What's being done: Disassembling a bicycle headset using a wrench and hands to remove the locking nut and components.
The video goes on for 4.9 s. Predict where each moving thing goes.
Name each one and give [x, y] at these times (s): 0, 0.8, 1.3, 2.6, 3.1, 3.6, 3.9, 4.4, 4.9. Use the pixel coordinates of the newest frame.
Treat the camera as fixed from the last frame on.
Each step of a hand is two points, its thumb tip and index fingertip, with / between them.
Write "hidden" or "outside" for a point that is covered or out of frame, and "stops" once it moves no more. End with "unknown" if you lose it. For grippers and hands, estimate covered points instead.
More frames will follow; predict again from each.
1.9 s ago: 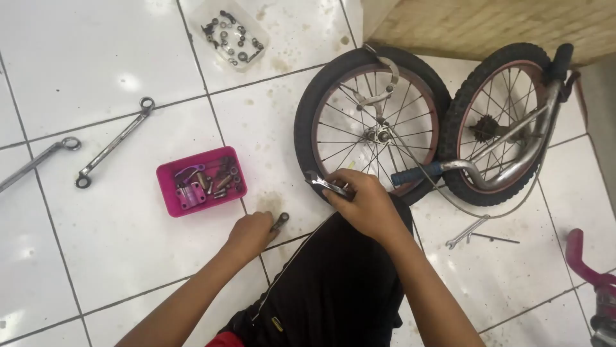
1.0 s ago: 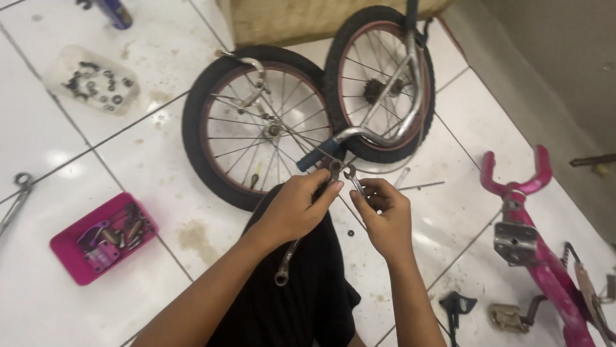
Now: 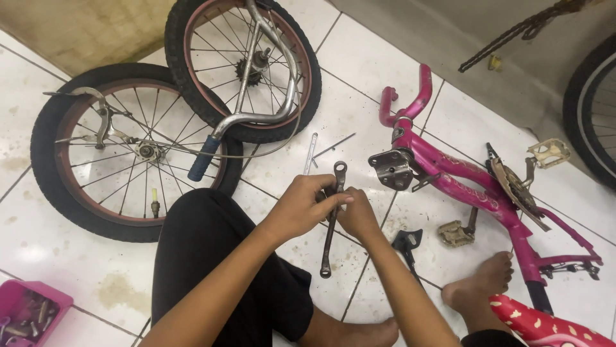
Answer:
long double-ended ring wrench: [332, 222] [439, 231] [424, 230] [486, 146] [482, 215] [446, 221] [417, 207] stops
pink bicycle frame with fork and stem: [467, 188] [467, 188] [468, 195] [445, 182] [460, 188] [473, 199] [474, 197] [470, 195] [470, 192]
left hand: [350, 196]/[341, 201] [377, 195]/[371, 173] [393, 186]/[390, 168] [384, 176]/[391, 161] [400, 185]/[395, 174] [396, 181]/[394, 174] [375, 171]/[390, 174] stops
right hand: [338, 207]/[341, 203] [429, 234]/[431, 243] [422, 232]/[411, 240] [476, 175]/[445, 163] [478, 214]/[466, 223] [422, 221]/[431, 235] [387, 190]/[401, 190] [395, 190]/[406, 185] [397, 192]/[399, 188]

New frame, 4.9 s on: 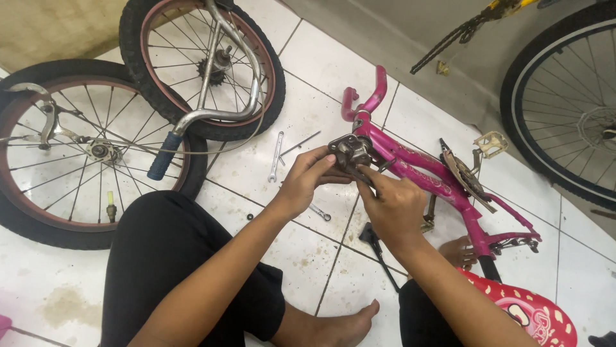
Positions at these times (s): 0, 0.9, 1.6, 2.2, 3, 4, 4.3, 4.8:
long double-ended ring wrench: [379, 191] [381, 191] [377, 196] [381, 191] [378, 191] [418, 198] [419, 200] [387, 209]
left hand: [336, 154]/[355, 160] [338, 156]/[355, 158] [339, 158]/[357, 160] [337, 156]/[354, 159] [338, 156]/[356, 159] [354, 170]/[350, 150] [348, 171]/[348, 149] [351, 166]/[349, 149]
right hand: [361, 179]/[362, 174] [361, 178]/[366, 176] [354, 180]/[363, 169] [357, 177]/[369, 175] [357, 176]/[369, 173] [400, 193]/[396, 187] [389, 193]/[388, 188] [371, 202]/[370, 211]

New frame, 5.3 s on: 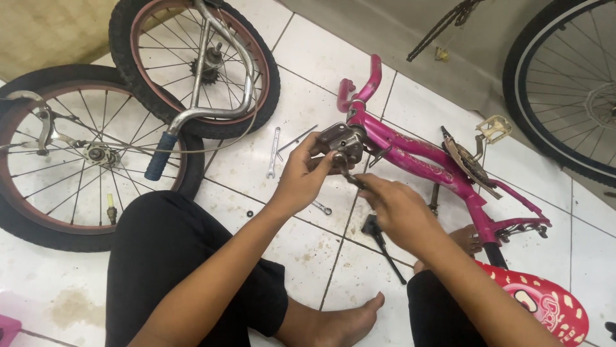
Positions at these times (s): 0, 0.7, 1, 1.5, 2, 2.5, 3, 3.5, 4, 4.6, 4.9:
long double-ended ring wrench: [377, 198] [410, 185] [367, 196] [385, 200] [410, 194] [425, 177] [350, 210] [393, 200] [412, 186] [351, 205] [391, 196]
pink bicycle frame with fork and stem: [422, 161] [421, 156] [421, 161] [418, 159] [418, 158] [413, 149] [420, 160] stops
left hand: [339, 151]/[344, 137] [338, 149]/[343, 136] [338, 148]/[342, 130] [338, 146]/[342, 124] [335, 147]/[345, 131] [336, 147]/[345, 133] [337, 147]/[344, 132] [334, 146]/[334, 116] [335, 148]/[338, 118] stops
right hand: [363, 195]/[356, 183] [387, 181]/[377, 176] [362, 195]/[357, 194] [373, 192]/[362, 186] [386, 184]/[373, 176] [395, 172]/[387, 170] [344, 206]/[341, 207] [381, 189]/[375, 189] [386, 175]/[382, 177] [348, 202]/[342, 209] [362, 190]/[359, 179]

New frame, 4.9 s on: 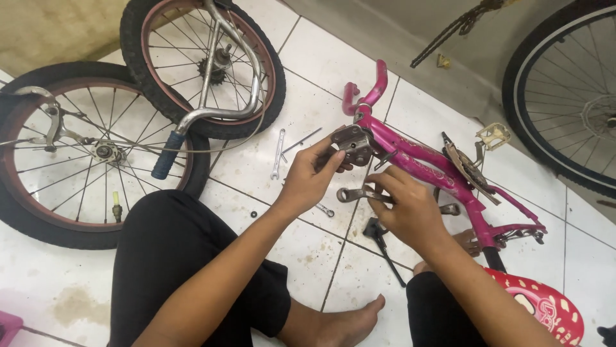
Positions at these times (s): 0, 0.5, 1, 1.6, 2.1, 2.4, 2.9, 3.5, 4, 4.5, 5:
long double-ended ring wrench: [397, 200] [390, 180] [389, 179] [385, 181] [391, 178] [391, 183] [394, 180] [390, 186] [385, 186] [385, 182] [442, 191]
right hand: [368, 194]/[365, 184] [364, 168]/[355, 161] [361, 165]/[359, 155] [357, 166]/[352, 155] [359, 165]/[363, 151] [365, 166]/[355, 157] [366, 163]/[356, 153] [364, 167]/[357, 163] [361, 169]/[350, 161] [357, 161]/[353, 157] [392, 178]/[395, 171]

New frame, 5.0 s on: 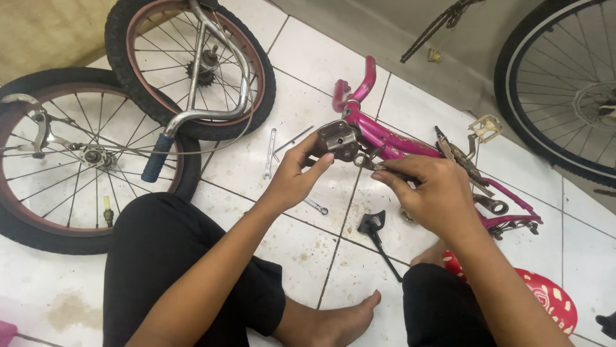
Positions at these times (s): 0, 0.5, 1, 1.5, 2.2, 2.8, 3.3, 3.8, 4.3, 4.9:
long double-ended ring wrench: [428, 183] [417, 176] [419, 172] [371, 192] [361, 217] [361, 216] [419, 164] [389, 139] stops
pink bicycle frame with fork and stem: [416, 151] [411, 150] [407, 147] [412, 159] [421, 162] [423, 164] [399, 155] [415, 155] stops
left hand: [335, 153]/[335, 122] [332, 152]/[334, 126] [332, 148]/[339, 130] [331, 148]/[337, 129] [371, 126]/[376, 122] [317, 111]/[347, 137] [329, 127]/[332, 151] [332, 132]/[335, 167] [337, 136]/[342, 165] [353, 128]/[347, 163]
right hand: [378, 173]/[381, 166] [364, 173]/[367, 165] [364, 169]/[367, 164] [355, 179]/[359, 200] [346, 206]/[347, 225] [347, 209]/[343, 212] [377, 150]/[398, 141] [379, 129]/[380, 138] [382, 125]/[379, 144] [381, 122]/[374, 142]

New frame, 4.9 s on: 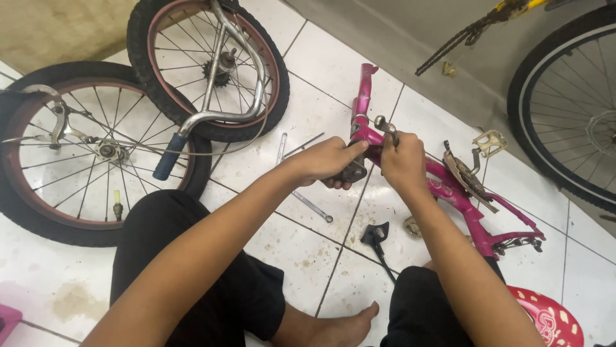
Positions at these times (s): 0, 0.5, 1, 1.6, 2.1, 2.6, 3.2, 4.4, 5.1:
long double-ended ring wrench: [398, 152] [398, 152] [432, 179] [420, 209] [412, 208] [410, 207] [383, 202] [424, 196] [378, 208]
pink bicycle frame with fork and stem: [430, 175] [430, 175] [415, 173] [417, 178] [417, 176] stops
left hand: [367, 144]/[357, 178] [378, 144]/[359, 178] [344, 156]/[356, 156] [347, 156]/[352, 158] [344, 154]/[351, 159] [342, 153]/[350, 160] [341, 152]/[349, 162] stops
right hand: [392, 138]/[384, 157] [389, 139]/[384, 158] [386, 145]/[399, 148] [377, 197]/[386, 192] [373, 196]/[382, 194] [370, 192]/[378, 191] [370, 199]/[374, 204] [379, 188]/[379, 186] [361, 197]/[363, 208]

